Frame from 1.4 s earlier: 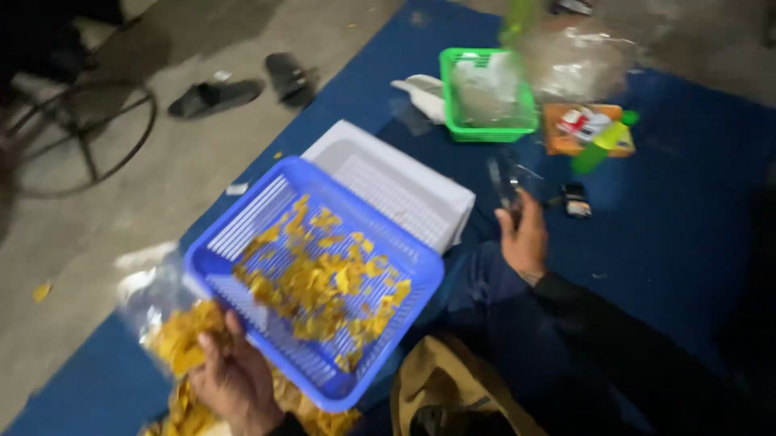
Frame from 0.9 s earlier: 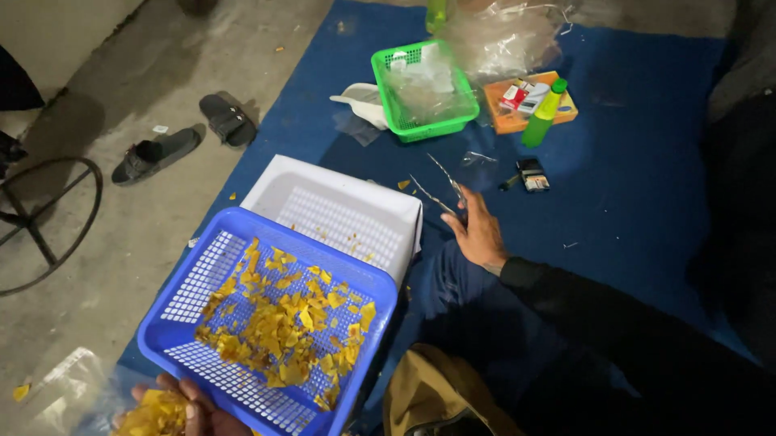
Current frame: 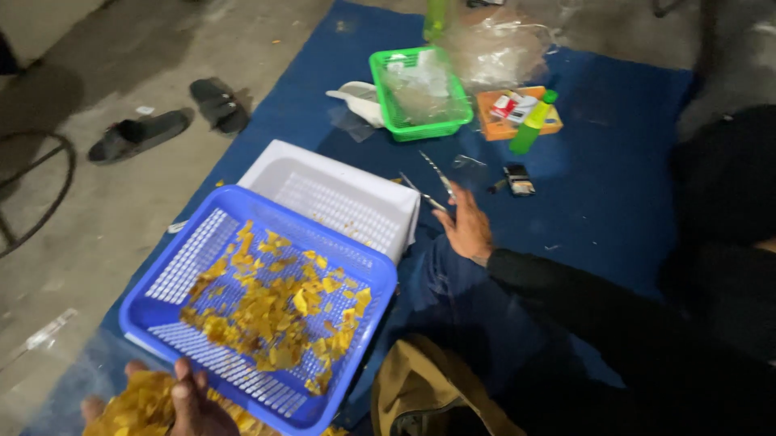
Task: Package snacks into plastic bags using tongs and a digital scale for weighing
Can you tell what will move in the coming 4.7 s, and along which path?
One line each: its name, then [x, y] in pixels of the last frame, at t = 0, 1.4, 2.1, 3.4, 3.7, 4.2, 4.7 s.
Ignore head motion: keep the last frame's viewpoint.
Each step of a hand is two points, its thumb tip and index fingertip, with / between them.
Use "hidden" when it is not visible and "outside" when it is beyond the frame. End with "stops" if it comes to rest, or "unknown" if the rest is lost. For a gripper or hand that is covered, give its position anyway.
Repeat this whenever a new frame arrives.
metal tongs with black tips: [435, 188] [442, 191] [396, 173] [256, 198] [241, 231] [331, 273] [282, 258]
clear plastic bag of yellow chips: [103, 390] [84, 405] [147, 350] [203, 342] [181, 358] [156, 390] [119, 396]
left hand: [175, 385]/[92, 412] outside/[88, 398] [137, 418]/[146, 342] [122, 415]/[185, 331] outside/[135, 373] outside/[118, 391] outside/[88, 405]
right hand: [435, 212]/[449, 183] [442, 208]/[454, 197] [366, 233]/[383, 223] [247, 280]/[252, 241] [269, 288]/[234, 235] [377, 308]/[306, 238] [320, 277]/[293, 233]

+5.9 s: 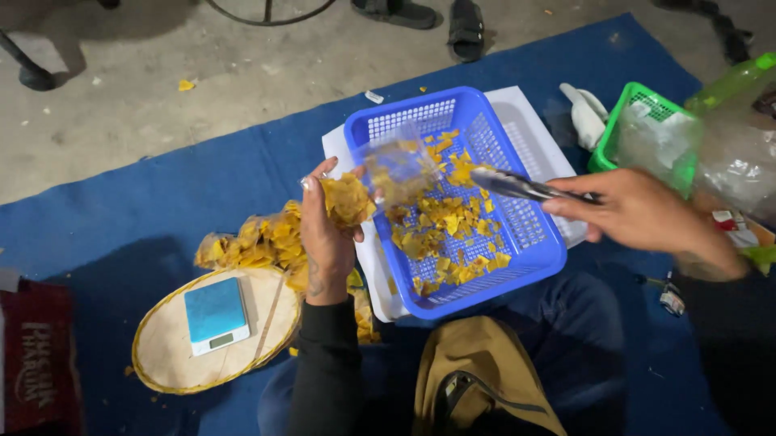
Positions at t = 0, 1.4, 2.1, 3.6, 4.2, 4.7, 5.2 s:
metal tongs with black tips: [533, 190] [481, 166] [490, 219] [649, 286] [657, 301] [704, 328] outside
clear plastic bag of yellow chips: [373, 182] [388, 188] [346, 163] [288, 201] [311, 332] outside outside
left hand: [311, 181]/[336, 163] [350, 188]/[362, 165] [311, 183]/[323, 163] [278, 233]/[263, 205] [297, 379]/[296, 346] outside outside
right hand: [550, 208]/[545, 184] [514, 179]/[499, 175] [489, 240]/[486, 195] [640, 307]/[630, 305] [650, 318]/[637, 310] [696, 341]/[692, 325] outside

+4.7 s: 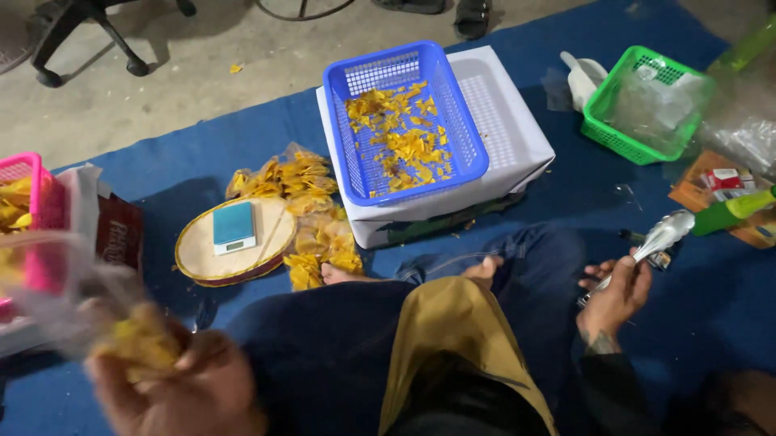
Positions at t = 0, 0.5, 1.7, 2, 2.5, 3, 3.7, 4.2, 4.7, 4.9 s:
metal tongs with black tips: [643, 251] [674, 231] [388, 99] [389, 100] [430, 82] [421, 76] [415, 107] [419, 110] stops
clear plastic bag of yellow chips: [103, 312] outside [258, 247] [265, 242] [265, 228] [264, 228] [261, 234] [273, 226] stops
left hand: [103, 364]/[97, 308] outside [235, 265]/[244, 238] [246, 259]/[252, 234] [244, 238]/[258, 216] [241, 241]/[257, 217] [238, 246]/[255, 220] [250, 241]/[258, 219] stops
right hand: [631, 261]/[635, 252] [683, 228]/[671, 227] [391, 113]/[399, 87] [397, 111]/[400, 87] [441, 92]/[435, 81] [431, 89]/[432, 70] [422, 117]/[424, 96] [434, 122]/[436, 104] [427, 123]/[428, 107] [430, 125]/[430, 105]

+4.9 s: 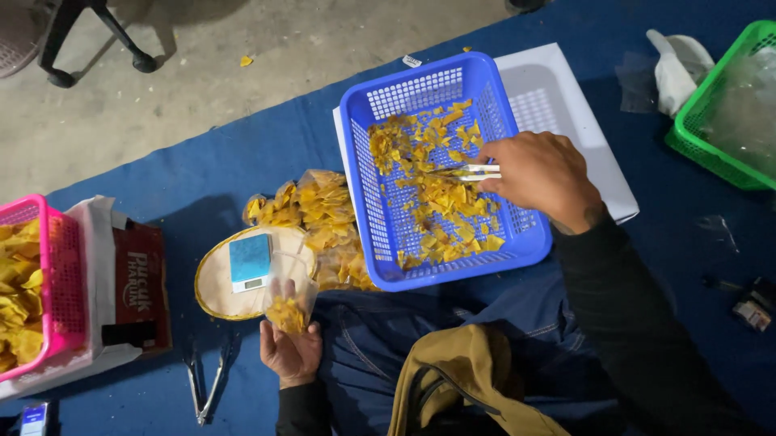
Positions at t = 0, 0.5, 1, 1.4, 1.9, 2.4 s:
metal tongs with black tips: [470, 172] [472, 177] [478, 168] [489, 141] [494, 138] [473, 151]
clear plastic bag of yellow chips: [290, 297] [286, 314] [318, 273] [348, 215] [389, 202] [395, 198]
left hand: [263, 323]/[272, 284] [258, 311]/[271, 284] [288, 304]/[295, 259] [323, 247]/[327, 214] [352, 228]/[368, 198] [345, 223]/[363, 193]
right hand: [481, 189]/[481, 157] [482, 199]/[478, 162] [493, 185]/[491, 155] [505, 167]/[504, 136] [519, 169]/[505, 136] [505, 184]/[487, 149]

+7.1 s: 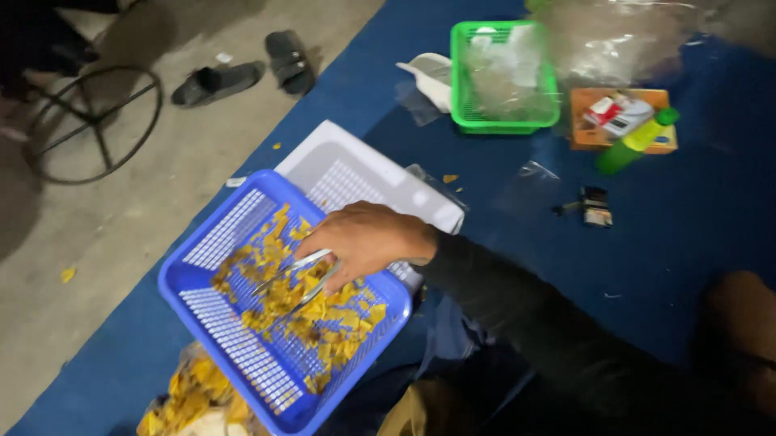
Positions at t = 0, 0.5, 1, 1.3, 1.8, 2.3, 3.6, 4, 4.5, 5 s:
metal tongs with black tips: [303, 279] [303, 275] [309, 215] [324, 264] [334, 273] [356, 262] [347, 266] [343, 278] [339, 263] [334, 282]
clear plastic bag of yellow chips: hidden hidden outside outside outside outside [268, 373] [275, 369] [263, 368] [244, 429]
right hand: [325, 291]/[294, 262] [325, 289]/[295, 256] [313, 243]/[293, 200] [339, 280]/[311, 243] [359, 282]/[336, 253] [375, 274]/[361, 249] [387, 283]/[348, 258] [383, 287]/[342, 263] [384, 279]/[338, 249] [357, 301]/[340, 258]

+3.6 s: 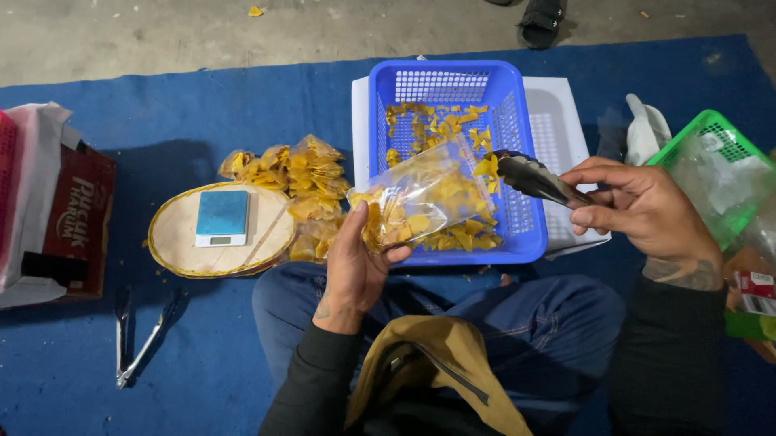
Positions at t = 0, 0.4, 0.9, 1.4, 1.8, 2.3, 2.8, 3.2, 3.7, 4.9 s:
metal tongs with black tips: [552, 185] [537, 190] [555, 177] [500, 190] [491, 201] [538, 192] [554, 189] [544, 185] [517, 194] [480, 173]
clear plastic bag of yellow chips: [418, 200] [427, 202] [418, 194] [354, 220] [374, 221] [374, 204] [406, 204] [418, 197] [410, 162] [362, 186]
left hand: [365, 205]/[384, 191] [375, 202]/[398, 193] [365, 202]/[387, 192] [328, 254]/[328, 221] [329, 236]/[341, 206] [323, 218]/[347, 192] [342, 222]/[366, 194] [354, 209]/[385, 182] [375, 190]/[393, 163] [321, 209]/[338, 181]
right hand: [572, 224]/[558, 180] [564, 224]/[549, 179] [579, 218]/[567, 166] [508, 218]/[519, 179] [503, 219]/[506, 192] [553, 216]/[554, 190] [573, 223]/[571, 189] [571, 216]/[567, 187] [524, 220]/[531, 198] [495, 193]/[501, 174]

